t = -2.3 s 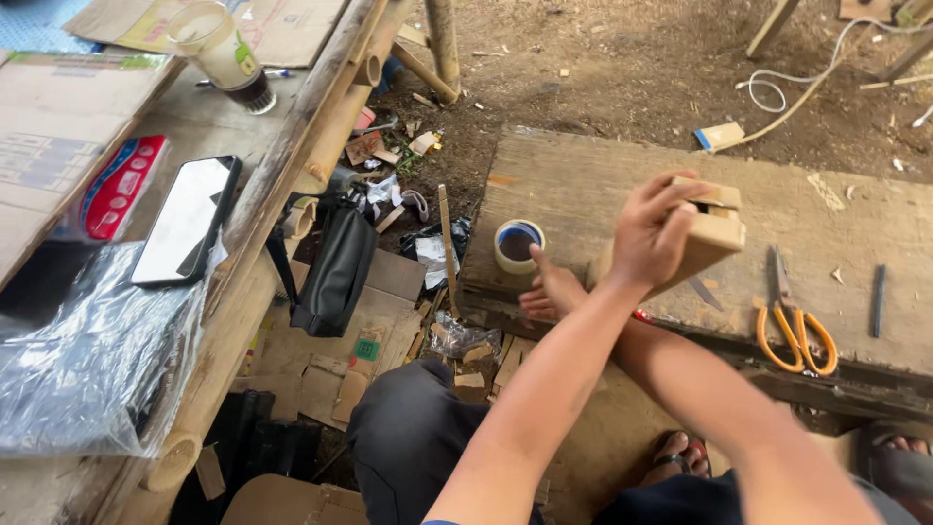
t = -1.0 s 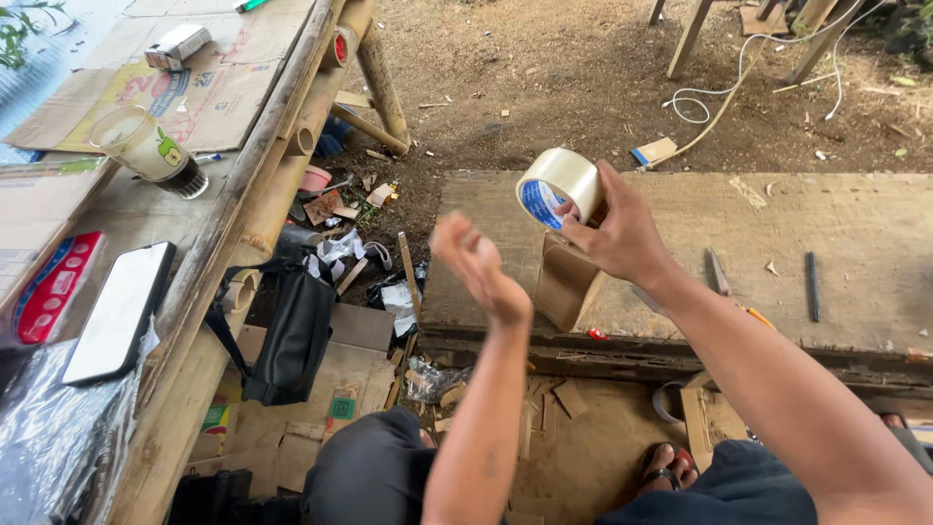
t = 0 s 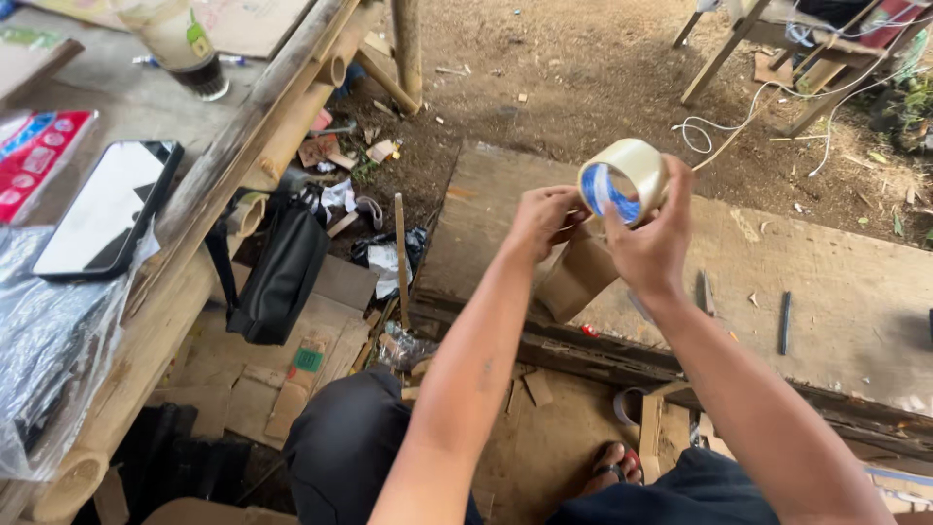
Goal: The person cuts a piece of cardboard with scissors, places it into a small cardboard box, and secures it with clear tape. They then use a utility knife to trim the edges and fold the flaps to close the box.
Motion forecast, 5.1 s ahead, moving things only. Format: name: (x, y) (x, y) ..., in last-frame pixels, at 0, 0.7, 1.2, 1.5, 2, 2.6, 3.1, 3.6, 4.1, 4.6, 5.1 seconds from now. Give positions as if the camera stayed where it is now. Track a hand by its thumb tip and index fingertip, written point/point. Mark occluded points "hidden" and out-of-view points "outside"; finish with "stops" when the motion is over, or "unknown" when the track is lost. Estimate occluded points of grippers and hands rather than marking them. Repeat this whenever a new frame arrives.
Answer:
small brown cardboard box: (577, 274) (577, 274) (577, 274) (577, 274) (597, 286) (596, 288) (615, 287) (615, 293) (614, 290) (614, 286) (614, 282)
roll of clear tape with blue core: (622, 182) (657, 187) (652, 196) (634, 208) (621, 211) (615, 226) (657, 244) (644, 257) (644, 269) (645, 274) (702, 283)
left hand: (584, 190)/(590, 192) (600, 225)/(602, 230) (594, 222)/(596, 225) (574, 229)/(561, 211) (637, 279)/(594, 165) (611, 308)/(614, 201) (651, 314)/(646, 193) (655, 305)/(635, 202) (651, 310)/(642, 220) (650, 311)/(630, 236) (641, 320)/(630, 234)
right hand: (614, 204)/(655, 161) (677, 185)/(687, 166) (672, 213)/(684, 164) (651, 225)/(666, 181) (636, 222)/(640, 176) (656, 214)/(637, 216) (718, 215)/(677, 219) (701, 225)/(666, 247) (712, 236)/(671, 270) (629, 249)/(633, 279) (672, 286)/(702, 304)

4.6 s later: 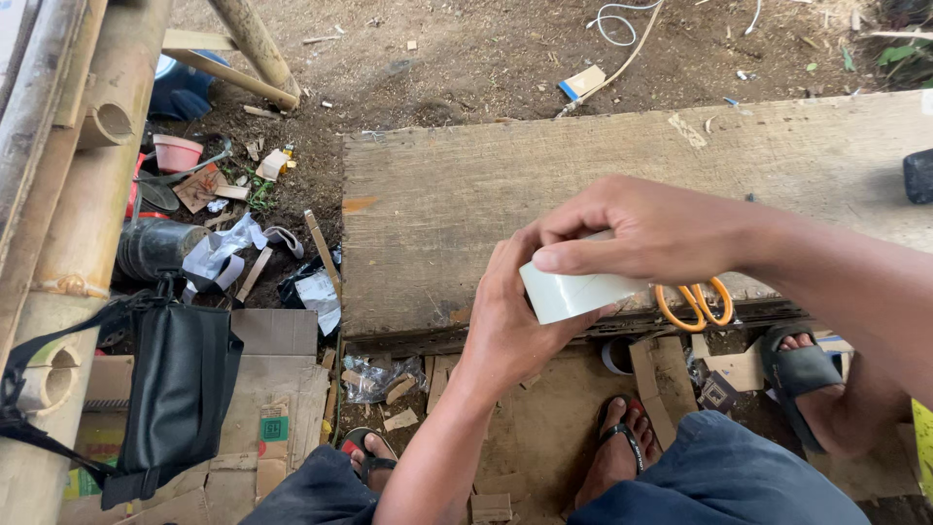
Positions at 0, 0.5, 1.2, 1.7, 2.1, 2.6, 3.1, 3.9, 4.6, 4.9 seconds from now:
small brown cardboard box: (555, 288) (553, 284) (552, 290) (552, 288) (553, 258) (520, 239) (497, 231) (514, 223) stops
roll of clear tape with blue core: (580, 284) (655, 257) (630, 268) (616, 271) (599, 277) (566, 299) (541, 298) (521, 309) stops
thin metal utility knife blade: (602, 274) (602, 274) (602, 274) (602, 274) (602, 274) (602, 274) (602, 274) (602, 274) (602, 274) (590, 259)
left hand: (605, 304)/(557, 219) (598, 316)/(556, 220) (590, 322)/(549, 240) (583, 318)/(549, 252) (557, 295)/(548, 223) (519, 277)/(536, 220) (498, 279)/(533, 231) (522, 254)/(490, 172) (539, 263)/(497, 153) (542, 251)/(476, 143)
right hand: (554, 255)/(573, 280) (622, 267)/(663, 272) (603, 260)/(637, 268) (596, 256)/(626, 263) (583, 244)/(605, 255) (548, 248)/(542, 260) (537, 264)/(531, 273) (523, 260)/(528, 143) (570, 245)/(555, 214) (584, 254)/(586, 245)

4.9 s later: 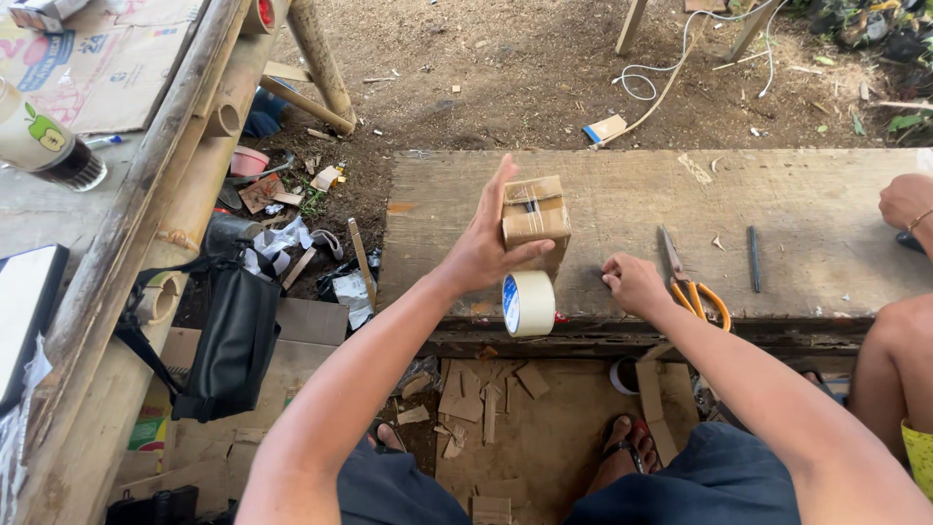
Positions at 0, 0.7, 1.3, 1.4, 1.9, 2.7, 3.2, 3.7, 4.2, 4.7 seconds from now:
roll of clear tape with blue core: (529, 303) (549, 297) (557, 307) (556, 306) (557, 306) (470, 376) (535, 296) (550, 275) (561, 275) (565, 276)
thin metal utility knife blade: (601, 273) (613, 252) (606, 263) (605, 265) (599, 274) (604, 265) stops
left hand: (555, 251)/(506, 155) (558, 324)/(551, 269) (575, 312)/(556, 268) (572, 308)/(561, 270) (567, 295)/(566, 266) (482, 392)/(509, 354) (501, 196)/(498, 171) (524, 131)/(507, 113) (519, 133)/(502, 118) (523, 133)/(509, 121)
right hand: (595, 271)/(598, 263) (608, 254)/(610, 242) (576, 268)/(578, 259) (576, 270)/(578, 262) (601, 273)/(603, 265) (528, 282)/(547, 175) (529, 341)/(528, 313) (547, 291)/(535, 277) (564, 278)/(547, 274) (568, 279)/(553, 276)

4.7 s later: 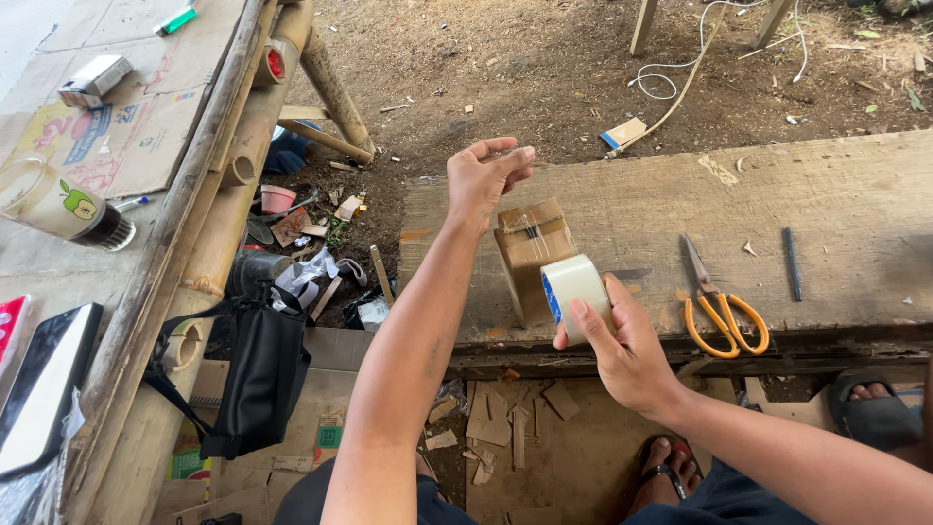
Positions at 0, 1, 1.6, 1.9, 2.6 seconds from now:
small brown cardboard box: (534, 255) (537, 250) (525, 260) (548, 282) (557, 267)
roll of clear tape with blue core: (576, 299) (583, 299) (578, 280) (574, 276) (566, 291)
left hand: (529, 152)/(515, 141) (532, 214)/(540, 216) (465, 202)/(469, 203) (542, 318)/(560, 225) (533, 272)/(546, 214)
right hand: (578, 303)/(565, 298) (590, 315)/(583, 306) (588, 277)/(580, 292) (581, 265)/(582, 292) (563, 264)/(554, 285)

